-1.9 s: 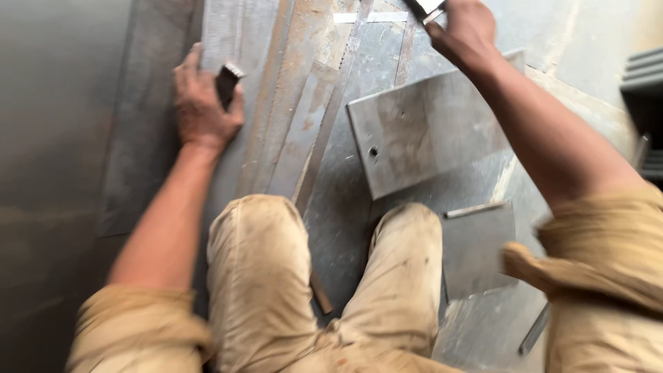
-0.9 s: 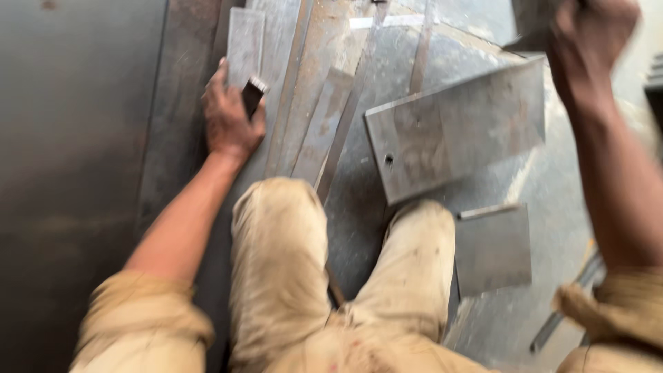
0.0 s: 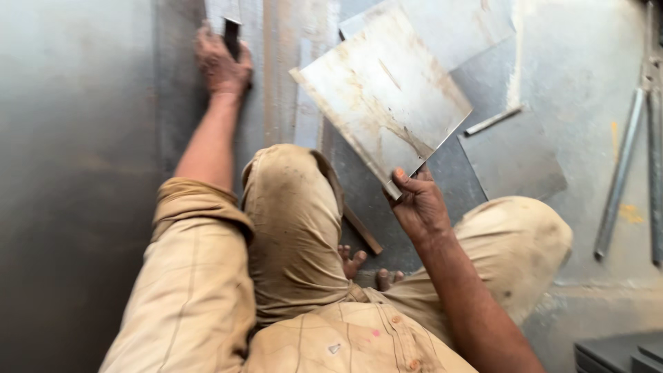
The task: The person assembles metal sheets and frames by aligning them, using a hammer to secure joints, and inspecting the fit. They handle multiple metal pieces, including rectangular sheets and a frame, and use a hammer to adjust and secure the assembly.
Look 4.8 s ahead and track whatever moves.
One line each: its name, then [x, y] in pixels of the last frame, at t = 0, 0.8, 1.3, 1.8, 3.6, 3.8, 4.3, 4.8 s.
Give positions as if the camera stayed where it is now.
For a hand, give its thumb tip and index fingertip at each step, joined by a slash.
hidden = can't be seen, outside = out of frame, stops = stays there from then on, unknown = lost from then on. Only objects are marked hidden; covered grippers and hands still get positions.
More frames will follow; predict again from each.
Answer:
square metal sheet with folded edges: [381, 98] [326, 60] [323, 54] [319, 53] hidden [320, 60] [322, 66] [323, 65]
wide-blade steel chisel: [232, 37] [229, 64] [274, 36] [273, 33] hidden [264, 26] [265, 34] [267, 39]
wooden-handled hammer: [357, 226] hidden hidden hidden [327, 95] [355, 141] [340, 160] [306, 150]
small rectangular steel block: [221, 17] [233, 72] stops
left hand: [243, 35]/[210, 18] [242, 51]/[234, 62] [291, 31]/[269, 33] [281, 53]/[270, 26] unknown
right hand: [397, 172]/[407, 149] [282, 112]/[287, 111] [271, 109]/[267, 111] [343, 207]/[346, 190] [326, 116]/[330, 121] [349, 159]/[351, 166] [350, 189]/[357, 194] [320, 182]/[329, 181]

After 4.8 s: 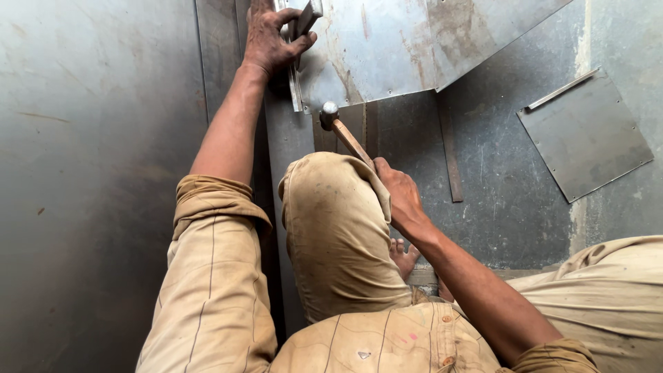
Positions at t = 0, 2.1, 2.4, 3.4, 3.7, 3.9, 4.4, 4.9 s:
square metal sheet with folded edges: [365, 47] [370, 68] [366, 58] [351, 27] [401, 7] [500, 24] [577, 69] [616, 77]
wide-blade steel chisel: [304, 24] [305, 65] [297, 69] [267, 86] [302, 84] [347, 70] [348, 106] [348, 106]
wooden-handled hammer: [352, 142] [433, 125] [503, 109] [400, 211] stops
small rectangular steel block: [273, 63] [273, 63] [273, 63] [273, 63] [273, 63] [273, 63] [266, 57] [326, 112]
left hand: [315, 40]/[304, 22] [316, 76]/[306, 59] unknown
right hand: [368, 176]/[377, 175] [414, 138]/[417, 150] [466, 100]/[464, 103] [353, 69]/[351, 73] [432, 26]/[435, 42] [562, 27]/[558, 35] [610, 97]/[607, 110] [631, 114]/[630, 103]

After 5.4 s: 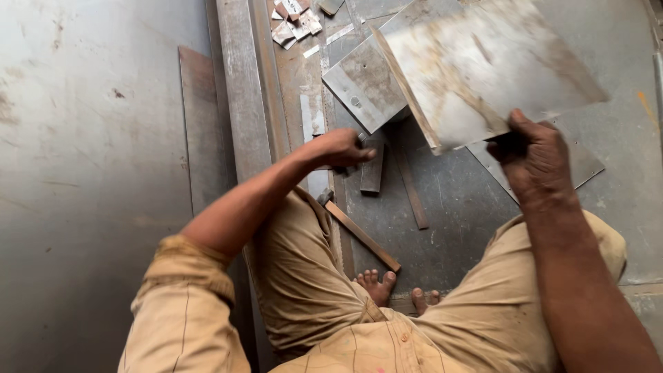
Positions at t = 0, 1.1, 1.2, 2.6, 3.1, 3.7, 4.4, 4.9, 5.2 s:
square metal sheet with folded edges: [487, 73] [192, 84] [172, 91] [232, 228] [226, 233] stops
rectangular metal panel with round hole: [371, 78] [371, 78] [371, 78] [392, 159] [378, 151] [381, 159] stops
left hand: [377, 151]/[358, 153] [227, 152]/[239, 144] [187, 169]/[197, 166] [223, 269]/[228, 261] [226, 272]/[226, 267] [228, 274]/[230, 276] [231, 274]/[231, 268] [228, 274]/[227, 268] [229, 275]/[225, 266]
right hand: [516, 111]/[515, 120] [356, 155]/[358, 174] [374, 125]/[380, 135] [383, 187]/[380, 185] [371, 182]/[368, 180] [373, 183]/[369, 183] [368, 184]/[363, 181] [370, 186]/[365, 184] [371, 187]/[367, 186]

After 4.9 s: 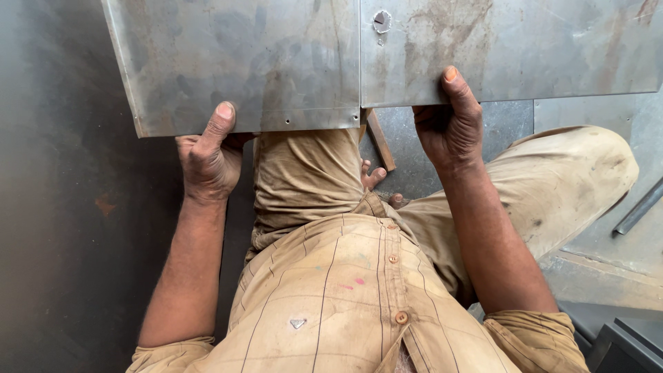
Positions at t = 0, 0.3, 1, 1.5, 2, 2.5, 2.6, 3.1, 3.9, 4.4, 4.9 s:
square metal sheet with folded edges: [238, 52] [238, 54] [238, 57] [238, 55] [234, 44] [230, 16] [228, 11] outside [226, 37] [237, 45] [392, 6]
rectangular metal panel with round hole: [510, 39] [508, 42] [504, 56] [504, 55] [513, 39] [534, 6] [540, 2] outside [530, 37] [517, 54] [623, 95]
left hand: [227, 111]/[224, 100] [228, 112]/[223, 96] [226, 114]/[223, 101] [226, 110]/[226, 108] [227, 107]/[231, 100] [227, 106]/[235, 103] [226, 107]/[230, 97] [228, 109]/[228, 88] [225, 114]/[231, 108] [226, 110]/[227, 100] [373, 49]/[370, 53]
right hand: [453, 72]/[442, 67] [452, 74]/[442, 70] [451, 72]/[439, 66] [451, 73]/[437, 68] [450, 75]/[437, 68] [450, 76]/[443, 76] [450, 75]/[442, 74] [454, 84]/[442, 80] [459, 82]/[435, 64] [464, 68]/[454, 66] outside/[659, 85]

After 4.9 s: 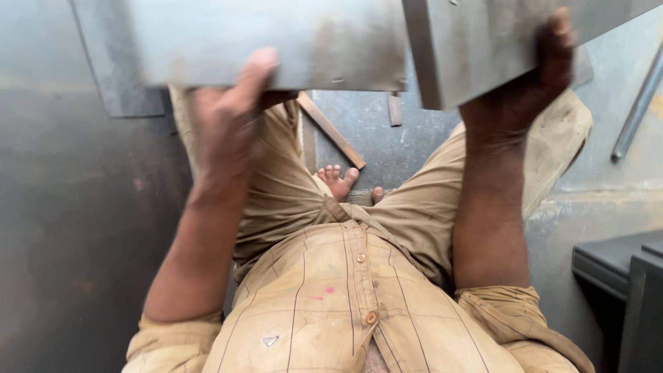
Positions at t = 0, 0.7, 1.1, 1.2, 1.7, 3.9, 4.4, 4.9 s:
square metal sheet with folded edges: [269, 31] outside hidden hidden hidden hidden hidden [390, 104]
rectangular metal panel with round hole: [508, 36] [393, 63] [364, 94] [366, 100] [380, 73] [397, 136] [450, 100] [500, 82]
left hand: [266, 72]/[270, 76] [334, 80]/[343, 58] [292, 14]/[315, 12] [302, 27]/[326, 27] [314, 30]/[336, 27] unknown
right hand: [555, 36]/[531, 17] [475, 69]/[467, 58] unknown

